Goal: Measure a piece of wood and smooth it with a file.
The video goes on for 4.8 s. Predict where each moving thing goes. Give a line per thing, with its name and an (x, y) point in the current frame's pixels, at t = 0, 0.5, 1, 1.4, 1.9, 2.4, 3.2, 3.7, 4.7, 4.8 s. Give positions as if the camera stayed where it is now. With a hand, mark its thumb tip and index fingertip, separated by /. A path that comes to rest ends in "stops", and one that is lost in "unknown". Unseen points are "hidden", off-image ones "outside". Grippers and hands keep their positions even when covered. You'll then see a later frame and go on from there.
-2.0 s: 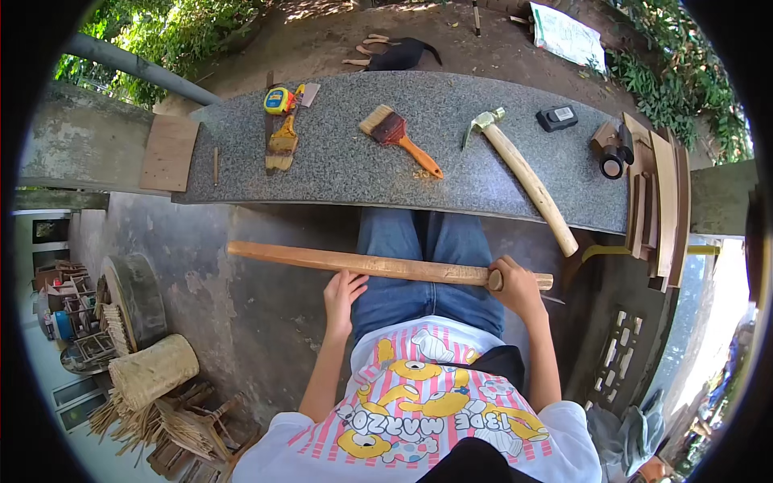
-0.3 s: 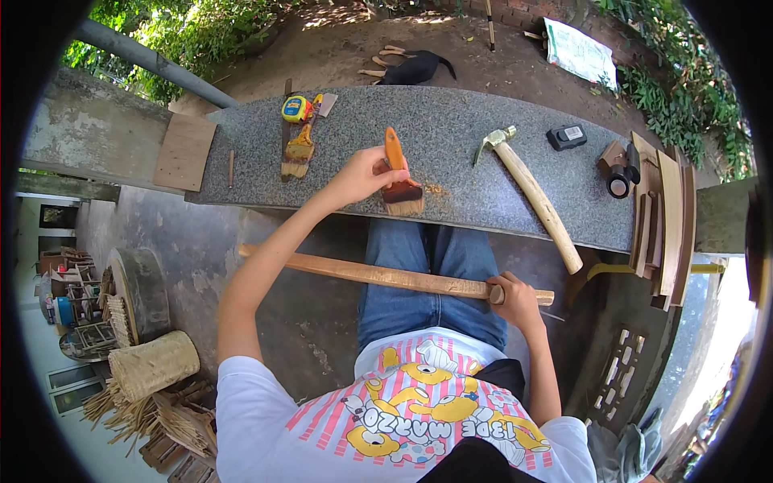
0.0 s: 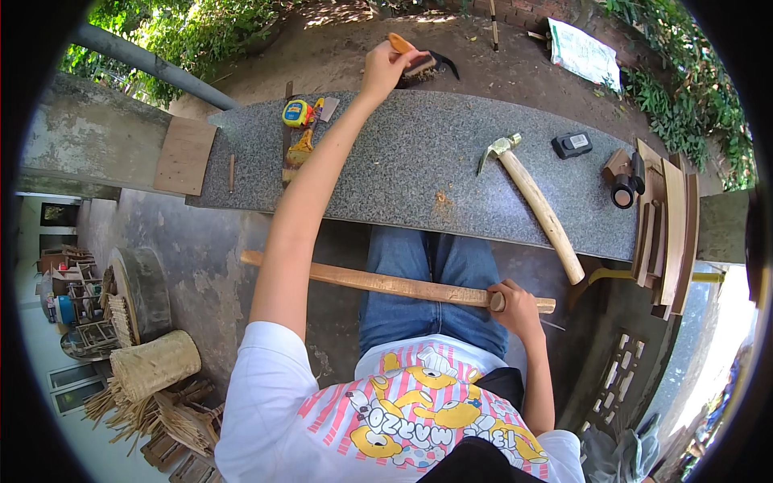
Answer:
orange-handled paintbrush: (412, 63) (355, 185) (375, 55) (352, 187) (390, 64) (433, 189) (460, 187) (422, 170) (446, 118) (455, 130)
left hand: (412, 56)/(409, 53) (351, 168)/(354, 166) (383, 50)/(379, 51) (360, 169)/(360, 171) (389, 60)/(387, 59) (431, 175)/(430, 173) (458, 176)/(459, 176) (422, 166)/(419, 162) (448, 95)/(447, 102) (460, 113)/(457, 116)

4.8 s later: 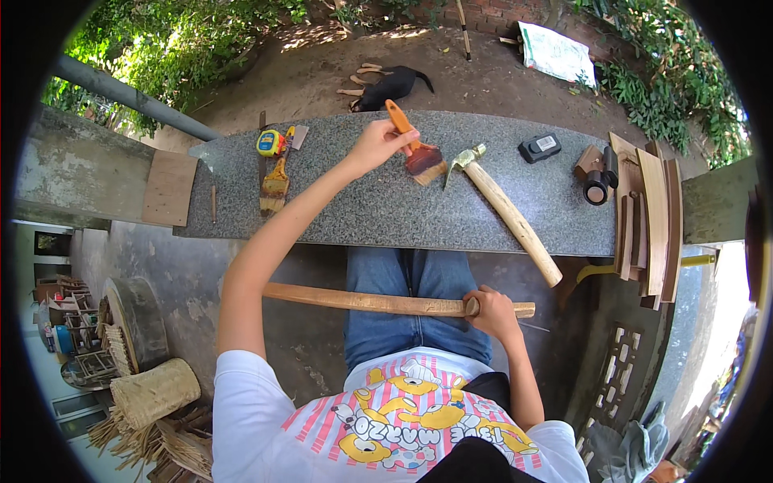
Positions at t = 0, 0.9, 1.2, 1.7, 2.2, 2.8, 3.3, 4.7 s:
orange-handled paintbrush: (414, 147) (337, 127) (327, 90) (309, 157) (284, 202) (194, 194) (281, 349) (290, 291)
long wooden stick: (380, 303) (378, 299) (382, 300) (378, 297) (378, 295) (378, 294) (388, 296) (374, 228)
wooden-handled chisel: (487, 312) (487, 307) (486, 308) (487, 307) (488, 302) (488, 306) (485, 311) (570, 260)
left hand: (416, 130)/(414, 134) (369, 109)/(368, 112) (352, 75)/(348, 76) (338, 124)/(337, 128) (327, 157)/(328, 159) (301, 103)/(304, 104) (257, 312)/(271, 317) (267, 244)/(285, 251)
right hand: (471, 315)/(468, 302) (471, 316)/(468, 301) (469, 316)/(467, 301) (471, 315)/(467, 300) (469, 314)/(469, 298) (469, 315)/(468, 298) (465, 312)/(469, 301) (554, 255)/(571, 244)

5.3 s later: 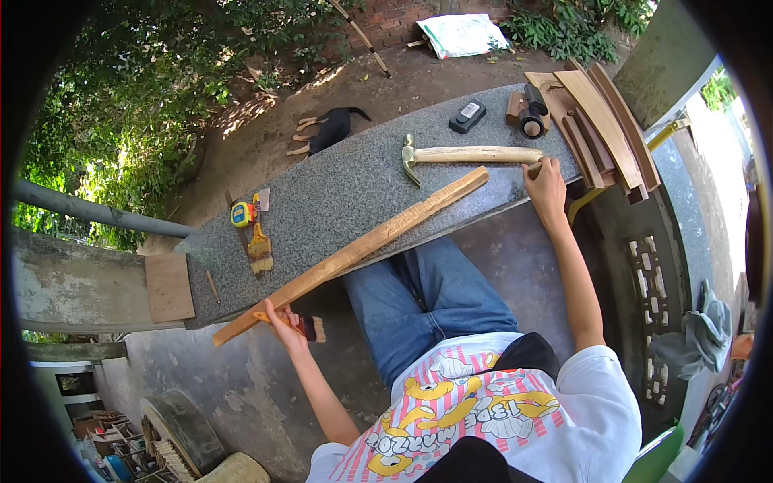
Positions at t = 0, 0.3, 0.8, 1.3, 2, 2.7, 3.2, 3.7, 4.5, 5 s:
orange-handled paintbrush: (297, 324) (320, 309) (328, 309) (333, 306) (231, 271) stops
long wooden stick: (359, 249) (375, 239) stops
wooden-handled chisel: (540, 170) (512, 161) stops
yellow tape measure: (244, 214) (244, 214) (244, 214) (244, 214) (244, 214) (223, 220) (419, 317) (445, 291) (415, 282) (553, 180)
left hand: (263, 302)/(281, 303) (295, 276)/(313, 286) (306, 267)/(325, 284) (315, 268)/(336, 284) (248, 245)/(234, 243) (237, 212)/(225, 210) (425, 319)/(421, 305) (438, 298)/(429, 308) (344, 309)/(347, 325) (217, 320)/(227, 323)
right hand: (523, 166)/(539, 162) (491, 161)/(506, 152) (484, 170)/(495, 145) (465, 223)/(467, 201) (432, 290)/(421, 277) (426, 293)/(416, 282) (416, 311)/(394, 303) (434, 270)/(426, 287) (414, 292)/(413, 269) (549, 183)/(555, 167)

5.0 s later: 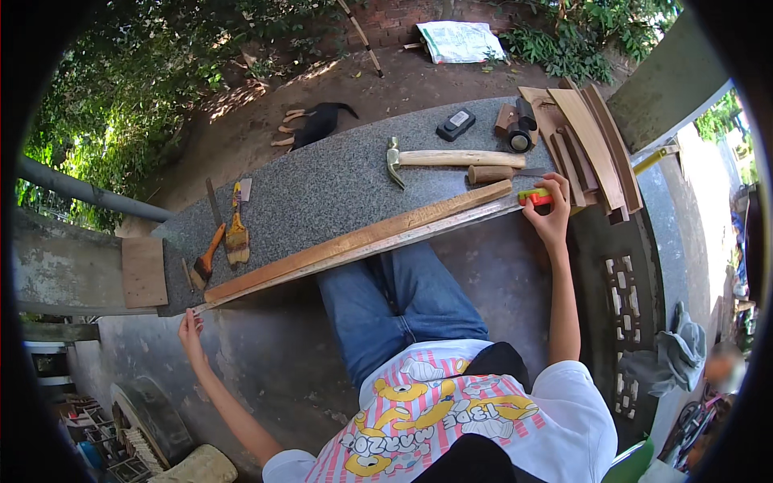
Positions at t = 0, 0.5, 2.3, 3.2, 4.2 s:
yellow tape measure: (535, 198) (530, 181) (523, 176) (531, 180) (533, 178)
left hand: (189, 309)/(198, 313) (194, 294)/(201, 298) (202, 296)/(205, 296) (206, 290)/(207, 289) (210, 297)/(212, 295)
right hand: (530, 201)/(538, 185) (522, 184)/(529, 169) (513, 181)/(514, 163) (524, 177)/(523, 170) (527, 167)/(527, 168)

